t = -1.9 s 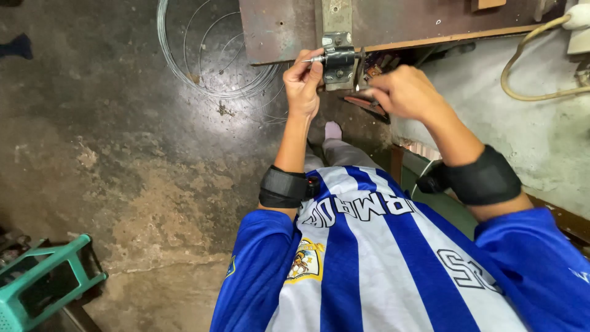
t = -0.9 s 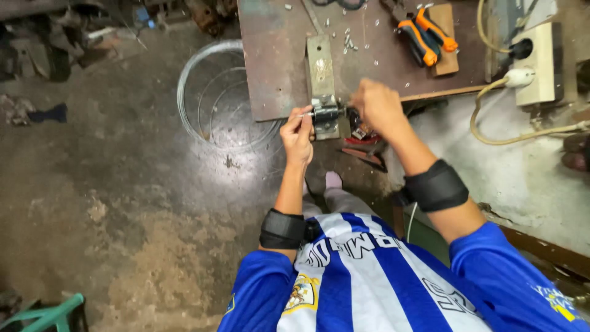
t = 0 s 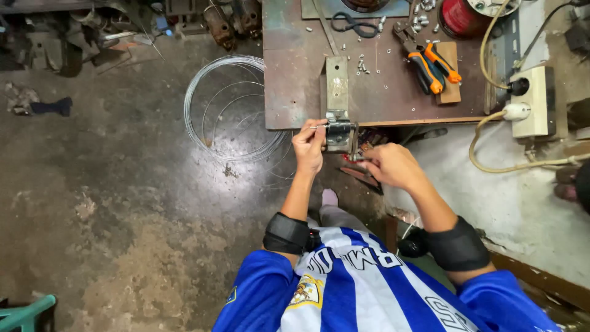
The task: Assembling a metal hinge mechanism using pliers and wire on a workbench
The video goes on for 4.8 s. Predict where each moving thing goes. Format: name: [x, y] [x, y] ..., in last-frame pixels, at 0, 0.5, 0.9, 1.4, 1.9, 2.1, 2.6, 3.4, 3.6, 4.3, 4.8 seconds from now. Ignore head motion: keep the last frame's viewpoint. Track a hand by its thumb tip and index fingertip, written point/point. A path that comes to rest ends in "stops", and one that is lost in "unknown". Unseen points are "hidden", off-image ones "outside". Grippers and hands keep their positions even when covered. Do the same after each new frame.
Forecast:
metal hand crank of wire winder: [357, 150] [367, 102] [352, 110] [361, 148] [355, 95] [350, 113] [360, 149] [357, 151] [365, 128] [355, 154] [358, 99]
right hand: [363, 162]/[370, 159] [384, 106]/[385, 92] [361, 105]/[364, 101] [379, 164]/[376, 156] [370, 87]/[372, 83] [360, 108]/[362, 104] [377, 160]/[379, 155] [372, 161]/[373, 165] [383, 131]/[385, 133] [367, 166]/[371, 163] [375, 96]/[373, 90]

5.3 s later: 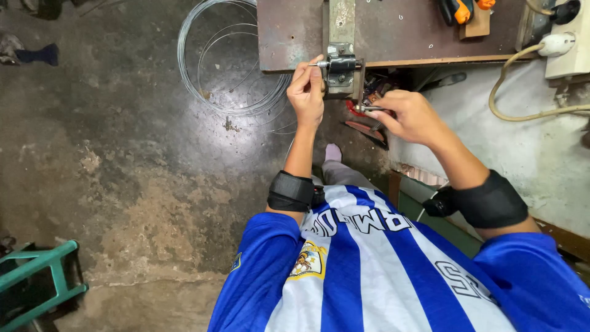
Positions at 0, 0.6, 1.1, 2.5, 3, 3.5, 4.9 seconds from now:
metal hand crank of wire winder: [360, 99] [378, 30] [371, 34] [372, 51] [379, 75] [384, 62] [376, 85]
silver wire with coiled end: [322, 65] [326, 68] [327, 70] [336, 70] [343, 66] [347, 61] [340, 67]
left hand: [318, 68]/[321, 57] [322, 71]/[325, 62] [324, 75]/[329, 71] [336, 68]/[329, 70] [344, 68]/[343, 61] [349, 60]/[341, 62] [341, 61]/[334, 66]
right hand: [373, 115]/[374, 107] [401, 22]/[404, 18] [389, 23]/[391, 21] [379, 47]/[382, 38] [384, 87]/[380, 75] [392, 76]/[395, 60] [385, 95]/[382, 92]

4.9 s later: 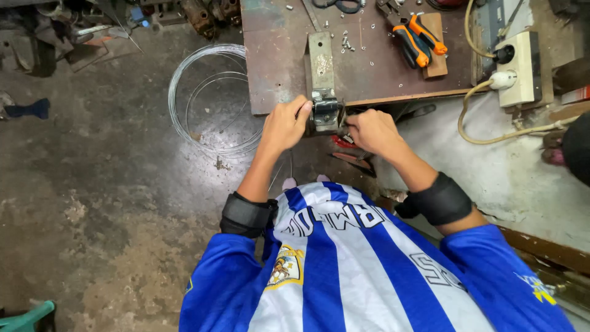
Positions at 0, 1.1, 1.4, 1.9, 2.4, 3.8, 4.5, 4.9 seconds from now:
metal hand crank of wire winder: [344, 121] [339, 112] [340, 81] [339, 116] [342, 93] [337, 117] stops
silver wire with coiled end: [310, 107] [308, 101] [307, 101] [282, 103] [299, 105] outside outside outside
orange and black cutting pliers: [412, 35] [412, 35] [412, 35] [412, 35] [412, 35] [408, 71] [388, 36] [380, 26]
left hand: [309, 102]/[305, 107] [307, 98]/[300, 104] [305, 97]/[299, 104] [282, 97]/[276, 106] [297, 97]/[296, 91] [324, 0]/[322, 0] outside outside
right hand: [353, 129]/[351, 127] [347, 116]/[349, 128] [372, 63]/[358, 79] [349, 117]/[351, 130] [352, 91]/[354, 85] [395, 90]/[408, 89] [370, 68]/[371, 66] [371, 58]/[364, 59]

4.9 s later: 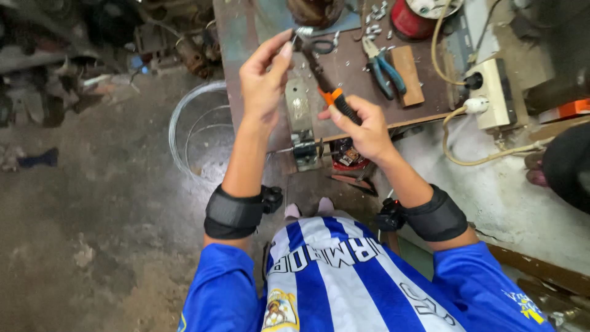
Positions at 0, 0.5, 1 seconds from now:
silver wire with coiled end: [303, 31] [327, 42] [340, 57]
orange and black cutting pliers: [330, 93] [339, 95] [373, 79]
left hand: [290, 49]/[291, 34] [311, 56]/[314, 42] [317, 85]/[322, 77]
right hand: [337, 109]/[333, 109] [339, 116]/[335, 105] [366, 93]/[367, 97]

